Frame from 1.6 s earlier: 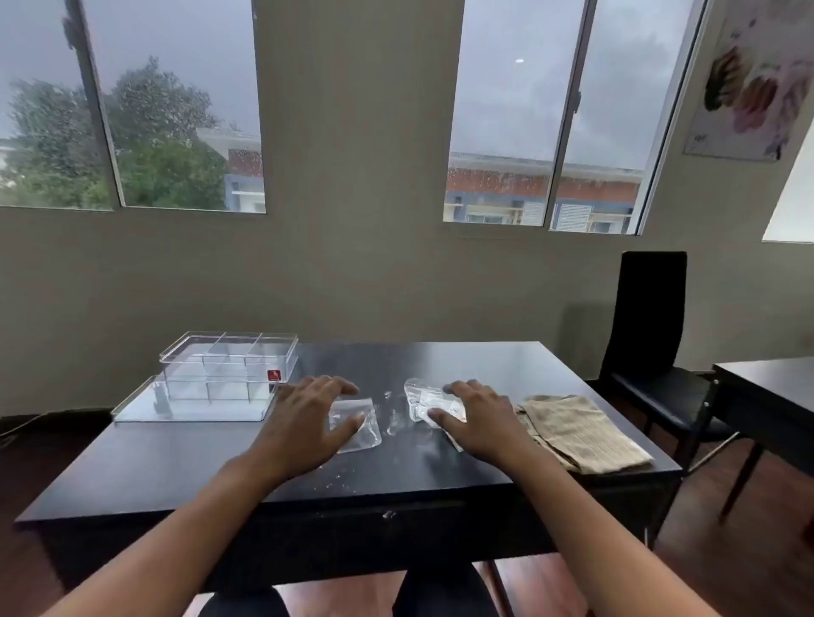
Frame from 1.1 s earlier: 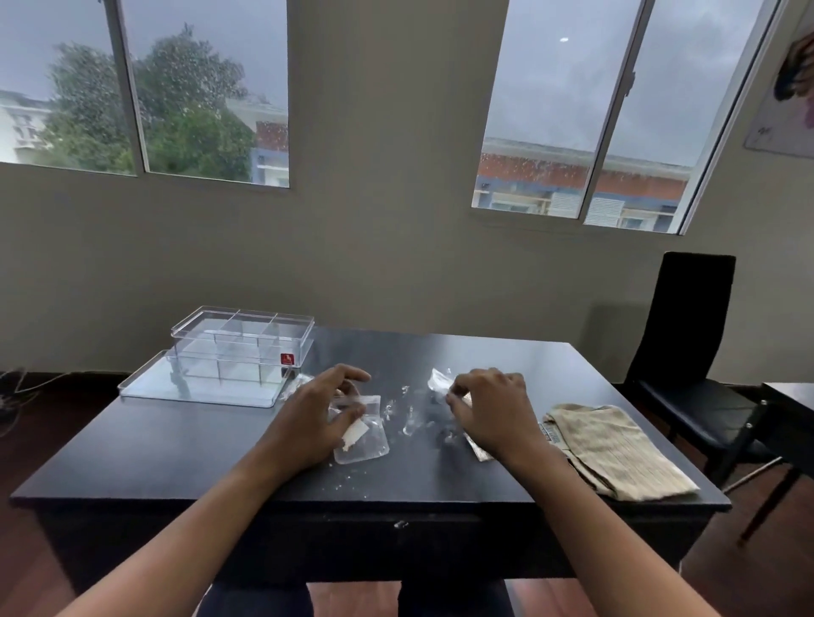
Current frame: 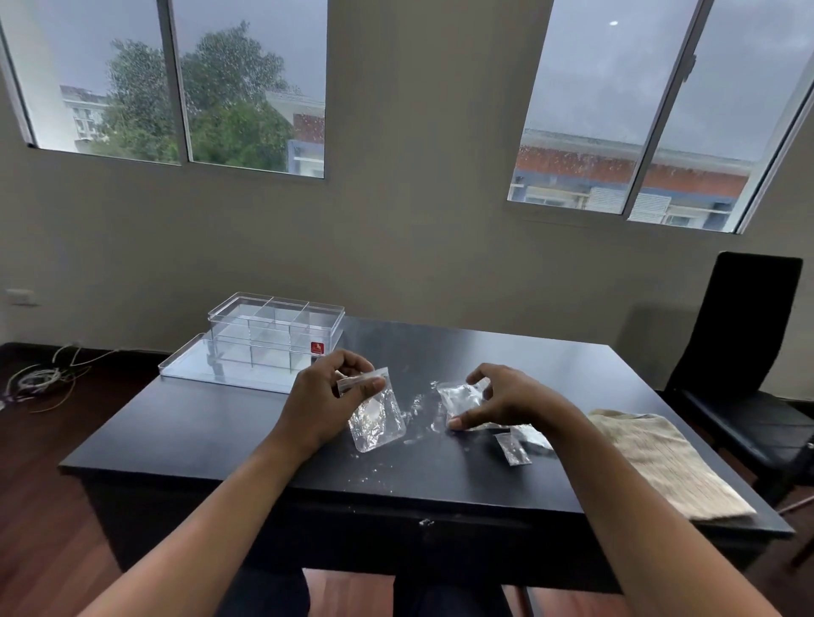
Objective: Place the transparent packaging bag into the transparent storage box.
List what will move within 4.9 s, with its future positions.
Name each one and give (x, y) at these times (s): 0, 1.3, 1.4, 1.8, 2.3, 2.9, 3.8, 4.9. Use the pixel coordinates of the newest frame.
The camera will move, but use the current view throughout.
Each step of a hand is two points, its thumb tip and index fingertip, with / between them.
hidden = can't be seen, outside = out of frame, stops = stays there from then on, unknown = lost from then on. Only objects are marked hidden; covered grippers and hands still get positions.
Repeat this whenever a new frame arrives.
clear zip bag with white contents: (371, 410) (285, 286) (285, 291) (286, 305) (288, 308) hidden hidden hidden
clear zip bag with pale beads: (458, 403) (324, 293) (320, 297) (314, 325) (312, 327) (311, 324) hidden (311, 330)
clear zip bag with red beads: (333, 373) (333, 373) (333, 373) (333, 373) (333, 373) (333, 373) (344, 376) (231, 277)
clear zip bag with small charms: hidden hidden hidden hidden hidden hidden (464, 390) (305, 274)
left hand: (383, 384)/(370, 375) (280, 272)/(282, 266) (279, 278)/(283, 273) (281, 300)/(277, 275) (281, 310)/(286, 328) (287, 307)/(281, 327) (353, 378)/(358, 364) (231, 287)/(240, 277)
right hand: (450, 424)/(468, 384) (348, 288)/(351, 289) (343, 293)/(344, 292) (321, 316)/(326, 295) (316, 317)/(338, 337) (322, 310)/(323, 337) (453, 398)/(445, 367) (321, 269)/(315, 259)

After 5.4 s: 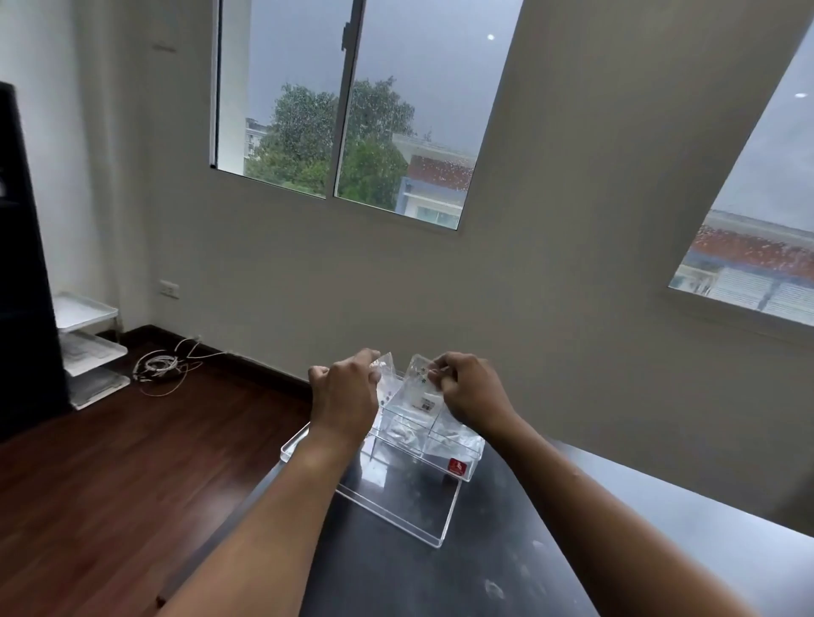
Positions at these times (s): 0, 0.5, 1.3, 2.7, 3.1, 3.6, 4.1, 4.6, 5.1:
clear zip bag with colorful rhinestones: hidden hidden hidden outside (638, 441) (468, 417) (453, 430) (457, 434) hidden
tiny narrow clear bag: outside outside outside outside (554, 471) (377, 379) hidden hidden hidden
transparent storage box lid: (385, 481) (385, 481) (385, 481) (385, 481) (385, 481) (385, 481) (385, 481) (385, 481) (392, 497)
left hand: (373, 368)/(377, 351) (373, 385)/(379, 386) (430, 389)/(424, 392) outside (560, 454)/(547, 458) (388, 360)/(389, 368) (393, 378)/(387, 367) (399, 383)/(389, 396) (389, 481)/(385, 469)
right hand: (434, 373)/(429, 374) (419, 391)/(415, 387) (526, 433)/(510, 424) (797, 593)/outside (631, 416)/(662, 440) (475, 392)/(491, 406) (448, 398)/(453, 391) (445, 430)/(441, 425) (414, 527)/(430, 525)

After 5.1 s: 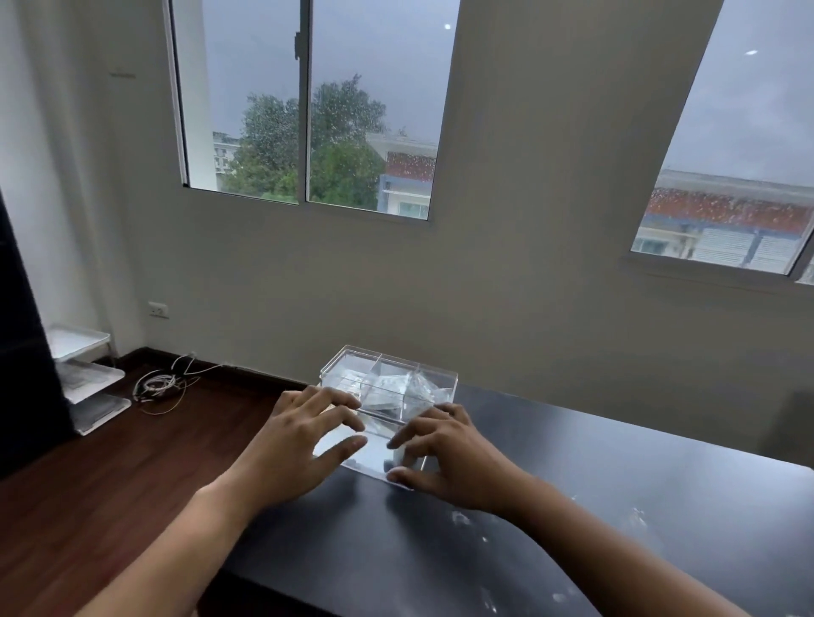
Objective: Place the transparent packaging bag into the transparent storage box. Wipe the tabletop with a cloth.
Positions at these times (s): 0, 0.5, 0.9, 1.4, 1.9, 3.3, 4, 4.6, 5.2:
transparent storage box lid: (362, 449) (357, 424) (378, 352) (397, 365) (385, 375) (382, 367) stops
beige cloth: outside outside outside outside outside outside outside outside (537, 517)
left hand: (362, 439)/(359, 431) (320, 428)/(313, 423) (350, 335)/(328, 309) (358, 344)/(359, 330) (337, 356)/(347, 347) (693, 518)/(686, 494) outside (632, 557)/(622, 529) (441, 509)/(449, 486)
right hand: (386, 474)/(404, 474) (403, 431)/(409, 436) (430, 412)/(421, 316) (421, 403)/(429, 341) (402, 403)/(414, 356) (760, 495)/(746, 470) outside outside/(638, 596) (501, 523)/(488, 475)

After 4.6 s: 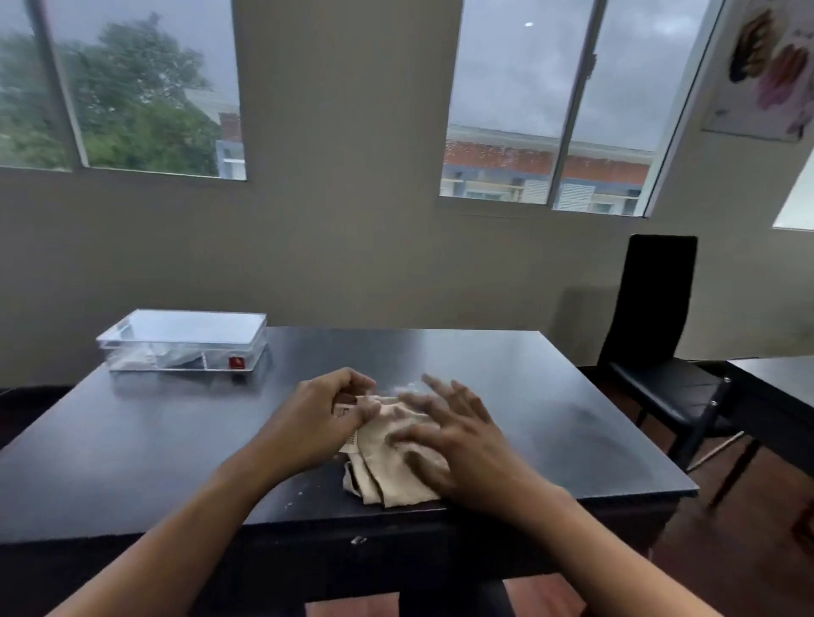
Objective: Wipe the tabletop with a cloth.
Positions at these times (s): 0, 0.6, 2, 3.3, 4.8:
beige cloth: (397, 452) (314, 397) (359, 487) (344, 419) (316, 437)
left hand: (378, 404)/(375, 389) (235, 421)/(250, 405) (227, 437)/(246, 403) (221, 436)/(235, 406) (225, 428)/(236, 401)
right hand: (411, 452)/(393, 432) (294, 418)/(286, 387) (354, 523)/(347, 468) (297, 409)/(316, 374) (308, 446)/(300, 402)

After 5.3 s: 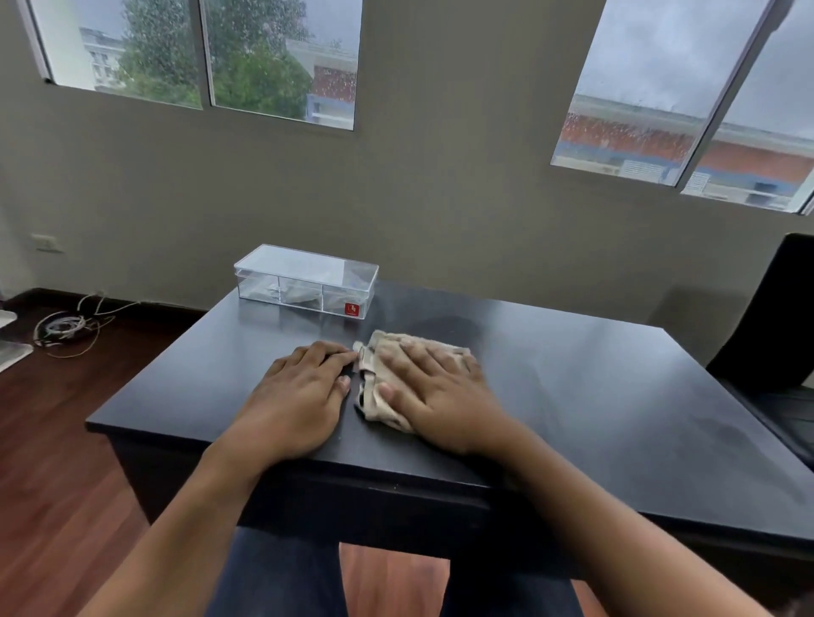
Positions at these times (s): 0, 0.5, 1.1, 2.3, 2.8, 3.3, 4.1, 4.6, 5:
beige cloth: (410, 379) (457, 397) (420, 452) (458, 471) (409, 386) (585, 352) (708, 443) (608, 392) (462, 361)
left hand: (347, 373)/(358, 347) (359, 378)/(365, 354) (320, 383)/(326, 358) (320, 384)/(330, 360) (322, 383)/(331, 353) (346, 392)/(353, 352) (486, 429)/(488, 379) (426, 401)/(424, 360) (391, 379)/(394, 342)
right hand: (387, 383)/(387, 343) (426, 401)/(434, 356) (383, 486)/(395, 421) (473, 491)/(447, 455) (375, 382)/(385, 344) (568, 341)/(584, 330) (670, 421)/(688, 396) (585, 375)/(586, 352) (450, 356)/(444, 330)

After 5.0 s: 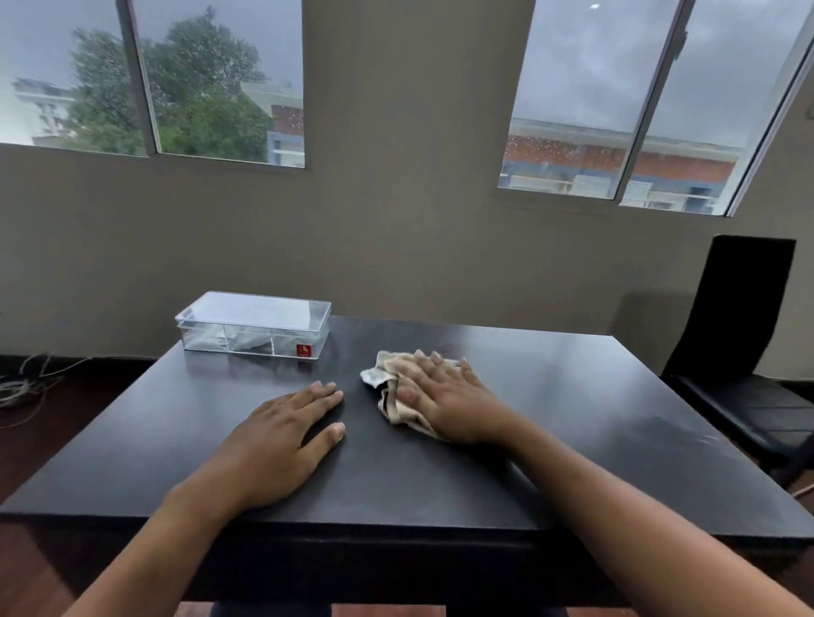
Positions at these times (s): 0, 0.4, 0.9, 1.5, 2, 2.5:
beige cloth: (417, 392) (437, 367) (355, 408) (332, 505) (483, 489) (685, 469)
left hand: (341, 421)/(345, 382) (315, 415)/(326, 380) (273, 397)/(287, 378) (326, 463)/(317, 434) (477, 434)/(462, 435) (631, 437)/(627, 399)
right hand: (404, 389)/(398, 362) (439, 367)/(433, 360) (328, 412)/(341, 376) (337, 459)/(351, 426) (512, 423)/(514, 424) (710, 409)/(712, 399)

